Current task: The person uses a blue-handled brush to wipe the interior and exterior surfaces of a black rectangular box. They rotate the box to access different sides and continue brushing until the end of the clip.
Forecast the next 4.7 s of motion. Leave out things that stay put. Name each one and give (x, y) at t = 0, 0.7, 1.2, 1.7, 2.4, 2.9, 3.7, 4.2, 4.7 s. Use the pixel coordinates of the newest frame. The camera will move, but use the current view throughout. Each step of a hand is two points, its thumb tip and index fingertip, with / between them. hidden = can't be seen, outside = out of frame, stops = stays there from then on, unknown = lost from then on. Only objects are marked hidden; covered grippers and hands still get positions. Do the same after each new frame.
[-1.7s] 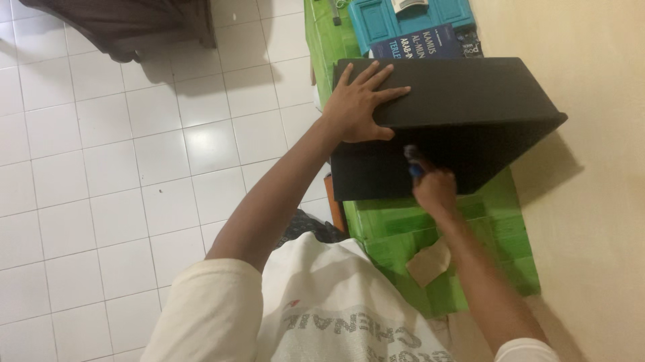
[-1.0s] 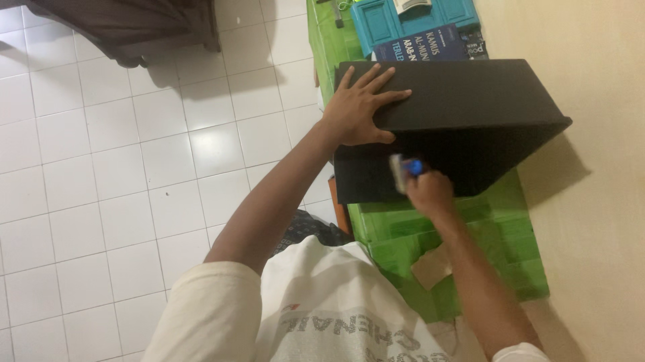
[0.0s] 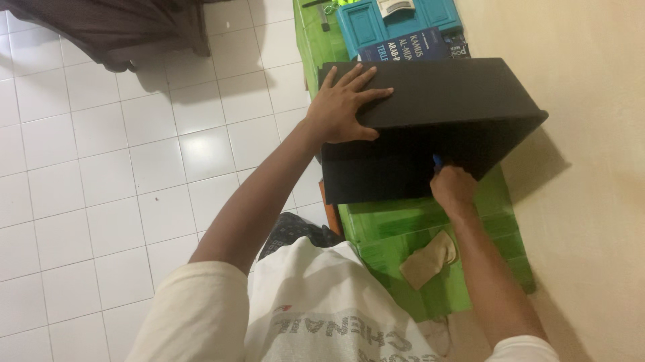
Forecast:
blue-handled paintbrush: (437, 163) (424, 164) (361, 181) (431, 151) (403, 144) (384, 158) (340, 177) (382, 159) (367, 153)
right hand: (436, 170)/(441, 176) (427, 171)/(433, 168) (360, 180)/(364, 188) (432, 160)/(435, 169) (398, 156)/(406, 167) (381, 162)/(381, 156) (341, 183)/(341, 179) (374, 166)/(373, 160) (361, 152)/(362, 151)

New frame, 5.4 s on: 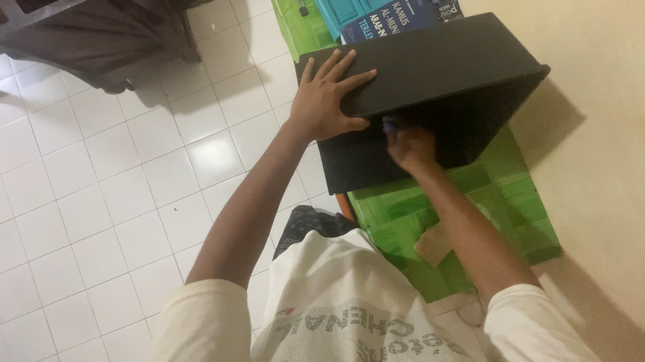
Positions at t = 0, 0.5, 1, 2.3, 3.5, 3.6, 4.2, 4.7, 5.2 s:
black rectangular box: (415, 102) (416, 104) (410, 106) (368, 150) (365, 169) (365, 165) (360, 162) (364, 164) (367, 166)
blue-handled paintbrush: (390, 126) (313, 193) (399, 167) (428, 117) (398, 148) (398, 145) (359, 139) (371, 135) (361, 139)
left hand: (364, 130)/(374, 73) (368, 125)/(372, 73) (367, 118)/(365, 100) (416, 190)/(405, 186) (322, 157)/(308, 119) (319, 157)/(297, 123) (319, 158)/(292, 118) stops
right hand: (386, 132)/(400, 151) (313, 206)/(309, 194) (405, 159)/(403, 161) (421, 111)/(424, 113) (400, 142)/(402, 140) (399, 140)/(401, 136) (356, 145)/(355, 132) (368, 136)/(373, 131) (359, 143)/(362, 131)

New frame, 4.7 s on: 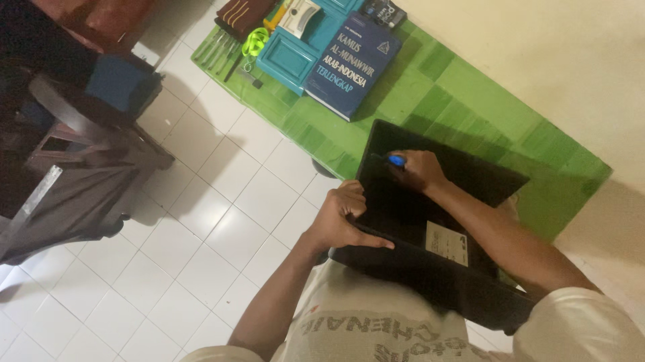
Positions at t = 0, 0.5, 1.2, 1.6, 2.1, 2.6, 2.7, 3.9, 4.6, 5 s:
black rectangular box: (433, 223) (437, 223) (434, 228) (433, 228) (429, 228) (422, 237) (423, 239) (419, 229) stops
blue-handled paintbrush: (391, 162) (387, 173) (384, 176) (411, 132) (404, 156) (403, 185) (411, 175) (412, 169) (431, 180) (478, 131)
right hand: (389, 165)/(390, 158) (387, 178)/(384, 166) (386, 180)/(382, 167) (414, 141)/(414, 132) (412, 160)/(406, 150) (407, 184)/(400, 172) (414, 175)/(409, 165) (425, 170)/(422, 157) (442, 179)/(436, 170) (484, 144)/(482, 135)

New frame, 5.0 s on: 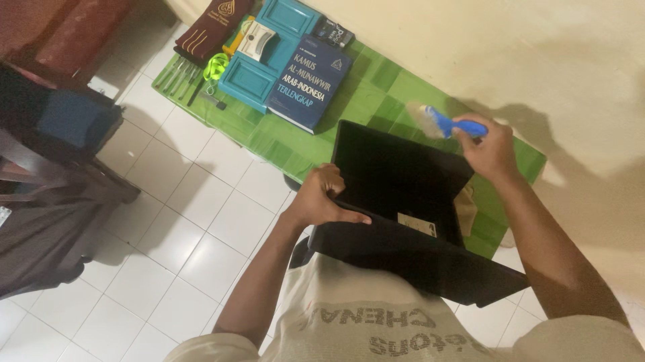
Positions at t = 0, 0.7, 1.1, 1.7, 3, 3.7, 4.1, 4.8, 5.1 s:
blue-handled paintbrush: (445, 124) (463, 112) (419, 167) (428, 174) (427, 177) (426, 177) (451, 170) (434, 185) (480, 171)
left hand: (366, 216)/(322, 199) (365, 219)/(322, 200) (369, 218)/(326, 200) (368, 214)/(322, 194) (364, 225)/(321, 207) (363, 221)/(321, 200) (363, 222)/(321, 202) (364, 221)/(321, 199) (363, 229)/(320, 208)
right hand: (452, 135)/(449, 127) (464, 126)/(461, 119) (431, 165)/(426, 159) (438, 170)/(434, 163) (442, 178)/(436, 171) (440, 178)/(436, 170) (459, 170)/(457, 165) (441, 183)/(439, 179) (487, 169)/(488, 163)

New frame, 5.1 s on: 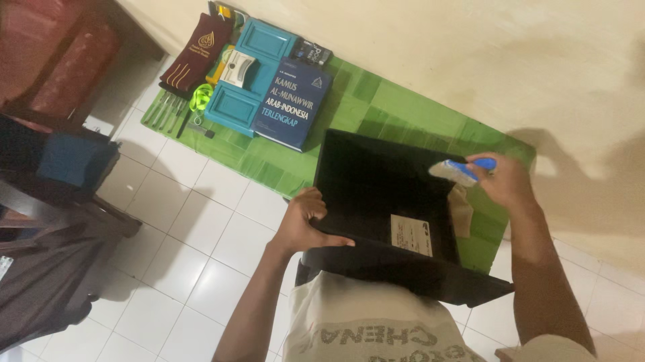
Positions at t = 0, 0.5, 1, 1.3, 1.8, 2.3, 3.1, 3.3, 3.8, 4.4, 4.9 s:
black rectangular box: (396, 217) (391, 217) (388, 206) (390, 202) (390, 185) (393, 153) (387, 153) (402, 173) (410, 174) (412, 167) (411, 161)
blue-handled paintbrush: (462, 170) (460, 179) (445, 194) (438, 188) (438, 157) (431, 117) (359, 128) (371, 160) (371, 189) (345, 177) (343, 182)
left hand: (349, 240)/(305, 224) (342, 253)/(307, 243) (334, 262)/(305, 254) (331, 268)/(309, 256) (334, 268)/(321, 258) (358, 257)/(347, 239) (311, 179)/(290, 160) (314, 194)/(291, 158) (325, 159)/(305, 118) (320, 159)/(316, 116) (322, 155)/(316, 112)
right hand: (468, 168)/(468, 162) (486, 167)/(484, 170) (470, 182)/(464, 188) (461, 175)/(457, 180) (456, 140)/(460, 143) (439, 98)/(448, 95) (366, 139)/(364, 125) (381, 176)/(377, 159) (386, 206)/(384, 189) (344, 182)/(345, 174) (339, 185)/(338, 177)

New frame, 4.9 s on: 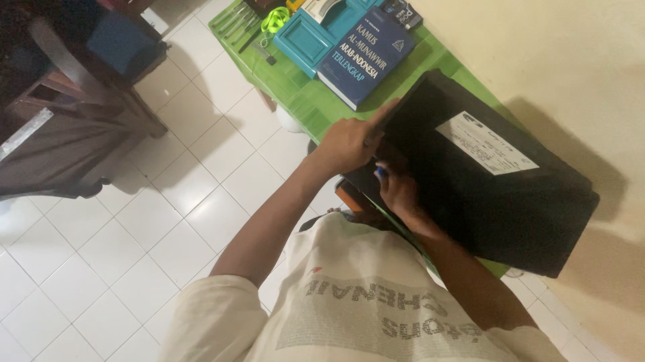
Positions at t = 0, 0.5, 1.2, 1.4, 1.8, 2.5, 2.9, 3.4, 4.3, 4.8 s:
blue-handled paintbrush: (381, 172) (381, 172) (361, 192) (380, 173) (376, 181) (359, 191) (366, 187) (357, 193) (366, 183) (383, 170)
right hand: (376, 173)/(377, 165) (377, 177)/(378, 171) (362, 204)/(359, 199) (375, 177)/(376, 172) (375, 180)/(379, 178) (359, 198)/(359, 195) (367, 196)/(364, 191) (365, 196)/(363, 192) (367, 188)/(369, 183) (377, 174)/(377, 170)

